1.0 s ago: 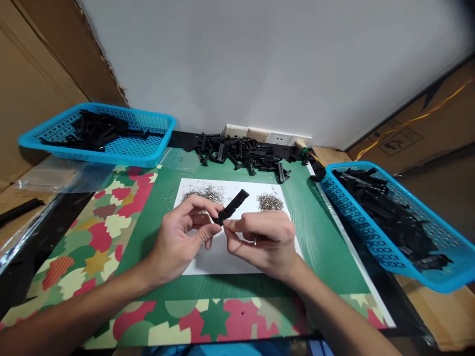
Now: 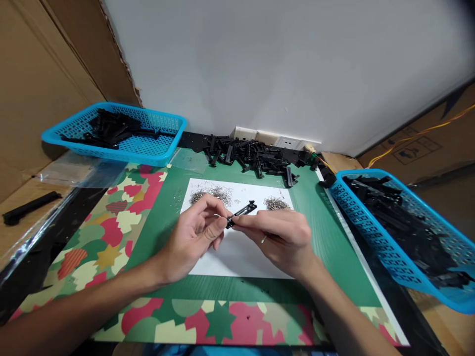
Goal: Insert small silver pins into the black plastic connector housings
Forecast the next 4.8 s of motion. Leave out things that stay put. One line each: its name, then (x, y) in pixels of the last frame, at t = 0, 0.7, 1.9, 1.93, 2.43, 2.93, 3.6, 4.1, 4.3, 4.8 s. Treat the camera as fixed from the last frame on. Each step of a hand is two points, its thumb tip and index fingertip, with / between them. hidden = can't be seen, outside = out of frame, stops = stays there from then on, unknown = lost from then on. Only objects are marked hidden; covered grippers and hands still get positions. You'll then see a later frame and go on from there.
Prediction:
black plastic connector housing: (240, 213) (243, 226) (239, 230) (239, 230) (238, 231) (253, 231) (318, 214) (437, 231) hidden hidden
thin metal rod tool: (263, 239) hidden (247, 209) (247, 209) (248, 213) hidden hidden hidden hidden hidden
left hand: (225, 217)/(224, 217) (232, 232)/(236, 224) (230, 236)/(234, 232) (230, 236)/(234, 232) (230, 234)/(234, 233) (232, 233)/(240, 225) (233, 238)/(249, 221) (227, 227)/(231, 221) (225, 225)/(230, 219) (224, 246)/(251, 240)
right hand: (245, 223)/(236, 226) (249, 211)/(239, 210) (242, 213)/(242, 228) (241, 213)/(242, 229) (242, 218)/(239, 231) (270, 220)/(257, 224) (329, 221)/(319, 224) (452, 229)/(440, 234) (351, 199)/(341, 205) (283, 172)/(294, 175)

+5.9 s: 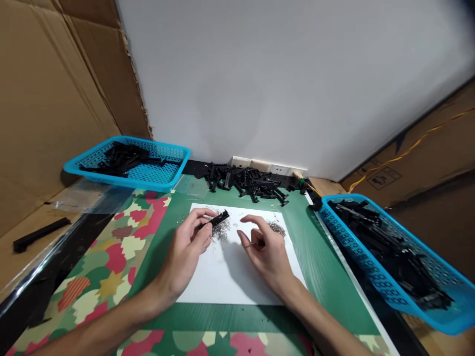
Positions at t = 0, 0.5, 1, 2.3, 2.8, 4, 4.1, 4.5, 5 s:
black plastic connector housing: (215, 221) (212, 220) (224, 229) (230, 233) (234, 227) (236, 234) (236, 233) (245, 240) (241, 247)
thin metal rod tool: hidden hidden (245, 247) (252, 255) (256, 264) (248, 270) (249, 271) (255, 269) hidden
left hand: (213, 219)/(215, 217) (214, 225)/(213, 228) (225, 234)/(230, 238) (230, 238)/(229, 248) (225, 234)/(228, 222) (225, 243)/(235, 228) (224, 241)/(236, 230) (230, 243)/(241, 230) (231, 252)/(234, 244)
right hand: (242, 233)/(239, 225) (235, 249)/(226, 249) (234, 237)/(235, 243) (235, 243)/(233, 248) (245, 244)/(244, 245) (240, 249)/(233, 250) (237, 251)/(231, 245) (249, 247)/(239, 251) (244, 250)/(243, 249)

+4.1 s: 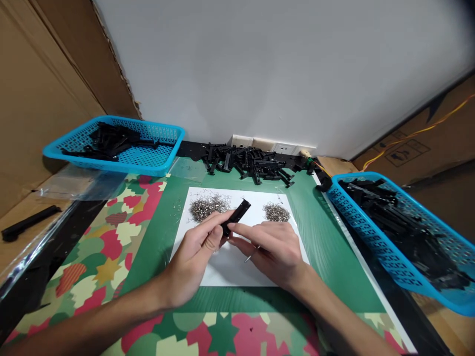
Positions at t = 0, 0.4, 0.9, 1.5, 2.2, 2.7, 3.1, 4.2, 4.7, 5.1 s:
black plastic connector housing: (235, 218) (245, 225) (241, 231) (239, 233) (236, 236) (236, 238) (236, 237) (261, 225) (259, 233) (456, 237)
thin metal rod tool: (249, 257) (257, 254) hidden hidden hidden hidden (243, 219) hidden hidden hidden
left hand: (222, 226)/(235, 213) (229, 228)/(241, 213) (231, 237)/(234, 229) (231, 242)/(233, 239) (230, 240)/(232, 241) (231, 241)/(233, 244) (229, 240)/(232, 242) (228, 235)/(232, 229) (225, 241)/(236, 231) (220, 249)/(245, 250)
right hand: (236, 236)/(230, 231) (250, 231)/(239, 236) (245, 234)/(244, 233) (250, 219)/(255, 221) (238, 225)/(244, 225) (238, 225)/(240, 229) (238, 224)/(240, 236) (272, 231)/(268, 219) (272, 226)/(271, 217) (449, 231)/(458, 229)

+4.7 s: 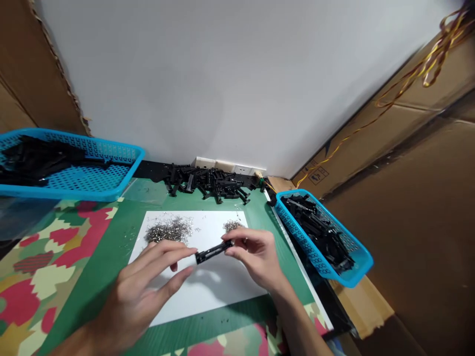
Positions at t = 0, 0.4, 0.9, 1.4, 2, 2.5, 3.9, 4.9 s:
black plastic connector housing: (214, 251) (341, 233) hidden hidden hidden hidden hidden hidden
black plastic connector housing: (242, 195) (242, 195) (244, 197) (238, 202) (162, 227) (174, 231) (181, 240) (183, 248)
thin metal rod tool: hidden hidden hidden hidden hidden hidden (211, 260) (212, 274)
left hand: (181, 266)/(192, 253) (176, 275)/(200, 271) (174, 279)/(199, 281) (185, 250)/(198, 242) (163, 224)/(164, 250) (174, 238)/(181, 249) (187, 247)/(186, 251) (186, 252)/(175, 259)
right hand: (225, 242)/(226, 234) (337, 229)/(342, 228) (245, 202)/(246, 199) (234, 207)/(236, 203) (213, 227)/(208, 229) (205, 229)/(204, 231) (196, 248)/(187, 252) (199, 258)/(186, 265)

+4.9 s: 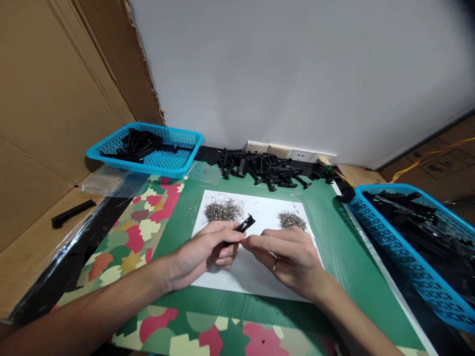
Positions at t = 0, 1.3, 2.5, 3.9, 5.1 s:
black plastic connector housing: (240, 229) (239, 225) (245, 235) (252, 235) (246, 239)
thin metal rod tool: (275, 264) (265, 270) (271, 267) hidden (256, 217)
left hand: (245, 234)/(234, 238) (239, 223)/(248, 232) (240, 230)/(247, 241) (239, 240)/(245, 237) (238, 240)/(240, 243)
right hand: (258, 243)/(245, 246) (252, 243)/(240, 251) (258, 240)/(246, 243) (276, 227)/(260, 228) (248, 220)/(252, 229)

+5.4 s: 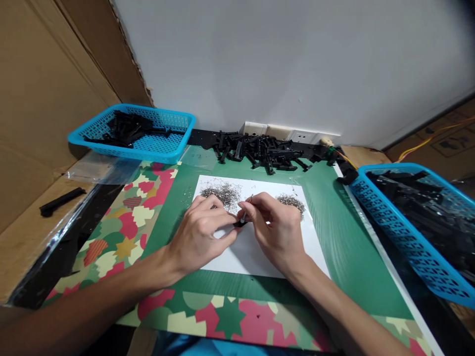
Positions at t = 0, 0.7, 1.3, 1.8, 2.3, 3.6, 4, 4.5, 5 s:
black plastic connector housing: (240, 222) (248, 216) (249, 212) outside hidden hidden hidden hidden hidden
black plastic connector housing: (301, 164) (301, 164) (301, 164) (301, 164) (301, 164) (242, 203) (244, 211) (275, 284) (271, 267)
thin metal rod tool: (251, 201) hidden hidden hidden hidden (277, 222) hidden hidden hidden
left hand: (235, 224)/(237, 228) (236, 220)/(241, 219) (235, 215)/(241, 205) unknown
right hand: (243, 204)/(247, 213) (265, 196)/(258, 202) (268, 210)/(257, 211) outside (406, 172)/(393, 177) (262, 209)/(255, 208) (276, 184)/(271, 182) (240, 210)/(235, 215) (247, 206)/(241, 202)

